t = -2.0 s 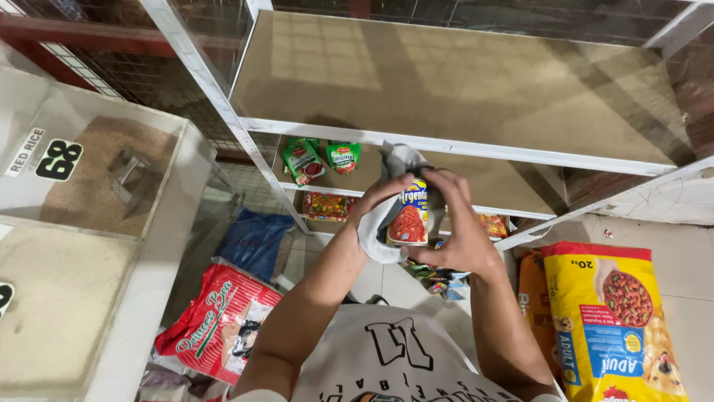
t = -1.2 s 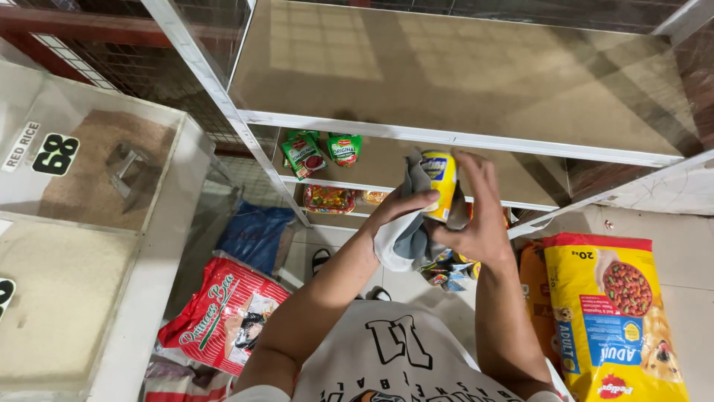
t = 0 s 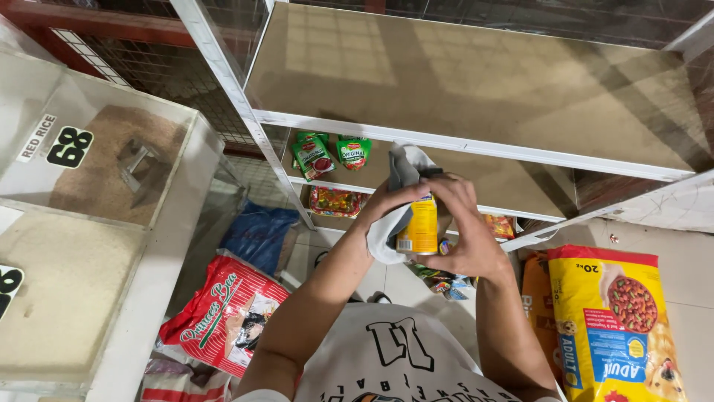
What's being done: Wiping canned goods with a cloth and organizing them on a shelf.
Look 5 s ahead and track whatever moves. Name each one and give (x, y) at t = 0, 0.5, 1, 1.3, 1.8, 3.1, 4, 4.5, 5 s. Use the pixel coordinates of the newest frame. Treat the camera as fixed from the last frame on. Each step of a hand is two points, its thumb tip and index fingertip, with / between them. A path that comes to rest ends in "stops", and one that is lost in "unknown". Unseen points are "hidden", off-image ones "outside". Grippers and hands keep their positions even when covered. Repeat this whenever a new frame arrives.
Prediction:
yellow Argentina food can: (418, 224) (419, 226) (409, 213) (427, 183) (459, 184) (468, 193) stops
grey and white cloth: (396, 201) (398, 206) (385, 206) (390, 206) (417, 204) (427, 208) stops
left hand: (420, 189)/(428, 177) (426, 194)/(432, 178) (407, 186)/(421, 176) (408, 175)/(414, 161) (394, 182)/(439, 176) (446, 219)/(433, 175) (435, 203)/(428, 184) (443, 211)/(435, 181) (442, 218)/(434, 180)
right hand: (420, 257)/(424, 184) (414, 255)/(423, 183) (403, 247)/(419, 172) (413, 219)/(448, 158) (433, 215)/(482, 172) (474, 186)/(481, 176) (488, 183)/(487, 174) (478, 184)/(478, 173) (484, 182)/(484, 172)

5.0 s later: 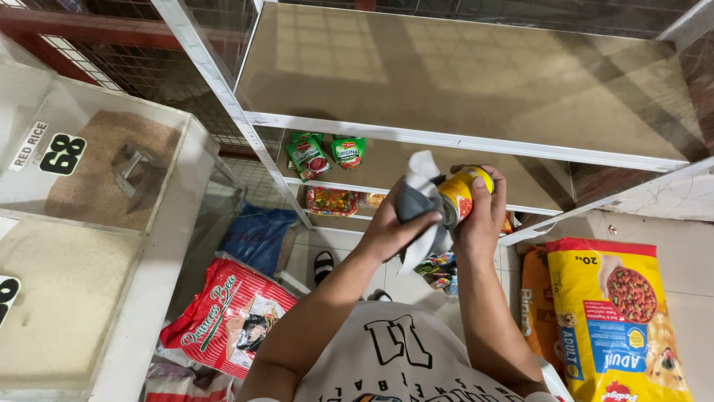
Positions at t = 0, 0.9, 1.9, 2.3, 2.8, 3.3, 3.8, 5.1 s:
yellow Argentina food can: (464, 193) (458, 190) (451, 198) (433, 211) (439, 225) (436, 219) (430, 210) (440, 207)
grey and white cloth: (419, 208) (422, 216) (414, 204) (387, 179) (420, 211) (413, 211) (401, 208) (407, 198)
left hand: (439, 217)/(430, 179) (441, 220)/(429, 184) (424, 197)/(418, 165) (388, 169)/(390, 163) (415, 213)/(428, 187) (411, 211)/(418, 189) (418, 203)/(407, 185) (423, 197)/(415, 177)
right hand: (480, 179)/(479, 169) (472, 184)/(471, 173) (448, 216)/(457, 155) (421, 226)/(428, 180) (413, 228)/(434, 174) (410, 227)/(433, 170) (409, 225)/(429, 170) (428, 222)/(441, 169)

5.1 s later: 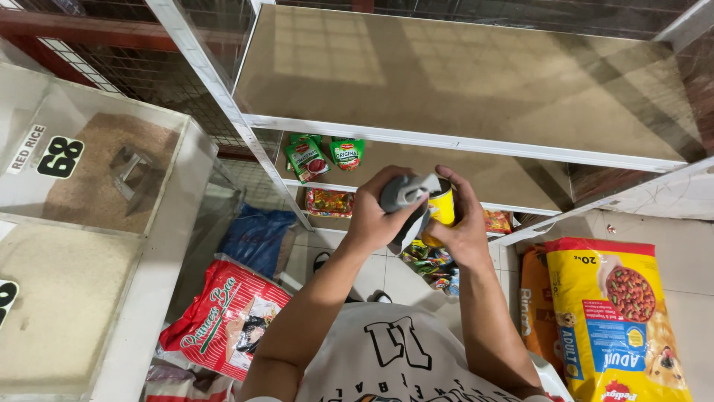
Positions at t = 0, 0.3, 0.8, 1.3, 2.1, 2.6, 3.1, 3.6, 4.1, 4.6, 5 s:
yellow Argentina food can: (440, 209) (441, 225) (435, 232) (438, 228) (444, 222) hidden hidden hidden hidden hidden (441, 216)
grey and white cloth: (407, 201) (431, 207) (421, 217) (433, 212) (430, 208) (432, 205) (433, 211) (429, 210) (423, 211) stops
left hand: (422, 200)/(414, 179) (425, 218)/(439, 182) (414, 223)/(432, 202) (424, 223)/(439, 189) (424, 215)/(432, 185) (414, 214)/(421, 177) (415, 219)/(429, 191) (417, 217)/(429, 188) (415, 216)/(421, 192) (415, 218)/(418, 195) (418, 215)/(423, 185)
right hand: (427, 224)/(441, 172) (417, 225)/(440, 171) (418, 231)/(437, 175) (418, 233)/(437, 175) (419, 227)/(436, 173) (408, 223)/(437, 168) (413, 225)/(434, 169) (409, 228)/(435, 171) (405, 227)/(433, 172) (405, 231)/(428, 173) (411, 226)/(436, 172)

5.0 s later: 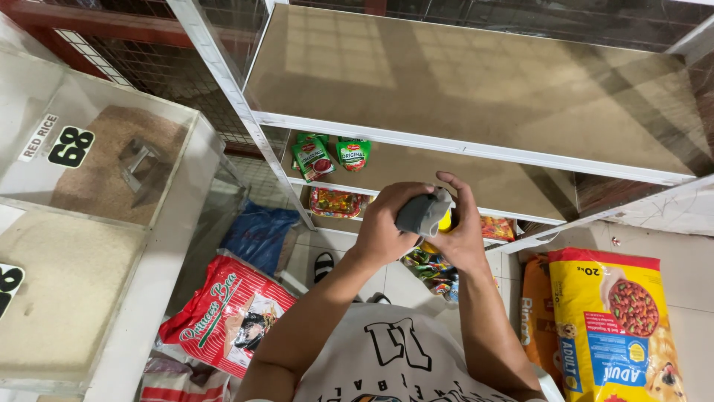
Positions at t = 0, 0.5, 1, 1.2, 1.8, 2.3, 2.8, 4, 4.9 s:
yellow Argentina food can: (444, 220) (443, 224) (442, 227) (439, 222) (447, 221) (453, 221) (455, 201) (466, 202) (468, 203)
grey and white cloth: (423, 213) (429, 211) (423, 217) (415, 209) (436, 216) (428, 217) (438, 221) (438, 221) (436, 231)
left hand: (421, 218)/(427, 188) (416, 220)/(425, 185) (421, 221)/(431, 195) (423, 211)/(424, 185) (420, 228)/(445, 197) (432, 227)/(444, 203) (437, 229)/(454, 202) (454, 212)/(449, 178) (443, 227)/(439, 205)
right hand: (414, 229)/(441, 176) (410, 231)/(440, 178) (410, 236)/(436, 179) (409, 236)/(435, 180) (421, 238)/(449, 176) (432, 233)/(453, 175) (432, 226)/(459, 172) (456, 202)/(474, 177) (502, 191)/(465, 186)

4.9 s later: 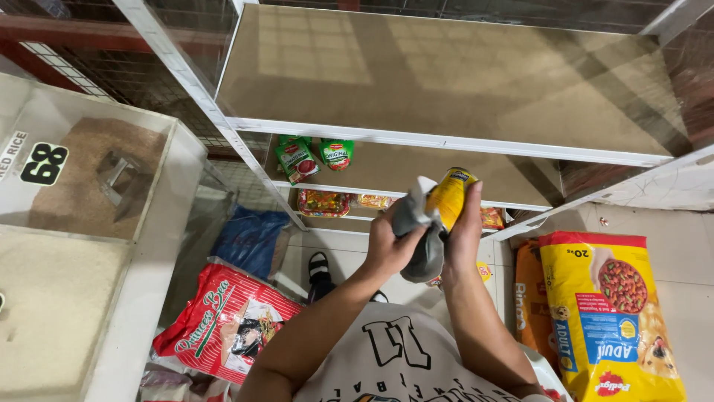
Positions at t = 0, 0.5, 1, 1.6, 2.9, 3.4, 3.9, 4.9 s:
yellow Argentina food can: (451, 198) (457, 199) (454, 194) (451, 192) outside outside outside hidden
grey and white cloth: (418, 229) (415, 221) (425, 227) (413, 209) (439, 148) (392, 190) (391, 204) outside
left hand: (426, 225)/(421, 203) (423, 216)/(422, 205) (439, 221)/(425, 193) (409, 198)/(434, 179) (458, 147)/(467, 130) (410, 194)/(416, 176) (409, 200)/(416, 191) outside
right hand: (482, 185)/(445, 182) (490, 186)/(450, 180) (480, 183)/(445, 180) (474, 178)/(475, 165) outside unknown

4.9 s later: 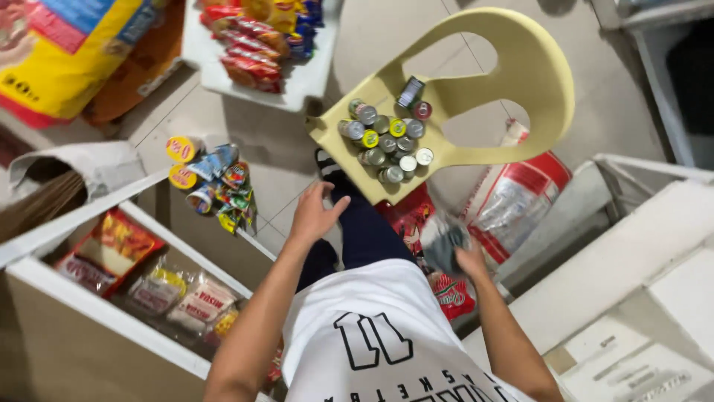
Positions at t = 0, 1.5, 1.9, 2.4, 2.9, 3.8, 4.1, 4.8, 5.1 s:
grey and white cloth: (445, 243) (422, 323) (435, 247) (222, 246) outside outside outside outside outside
yellow Argentina food can: hidden (442, 130) (375, 160) (183, 352) hidden hidden outside outside outside
left hand: (346, 202)/(330, 188) (435, 130)/(426, 119) (365, 134)/(388, 145) (152, 360)/(167, 333) outside outside outside outside outside
right hand: (456, 249)/(461, 235) (423, 338)/(419, 340) (442, 257)/(445, 255) (260, 260)/(235, 246) outside outside outside outside outside

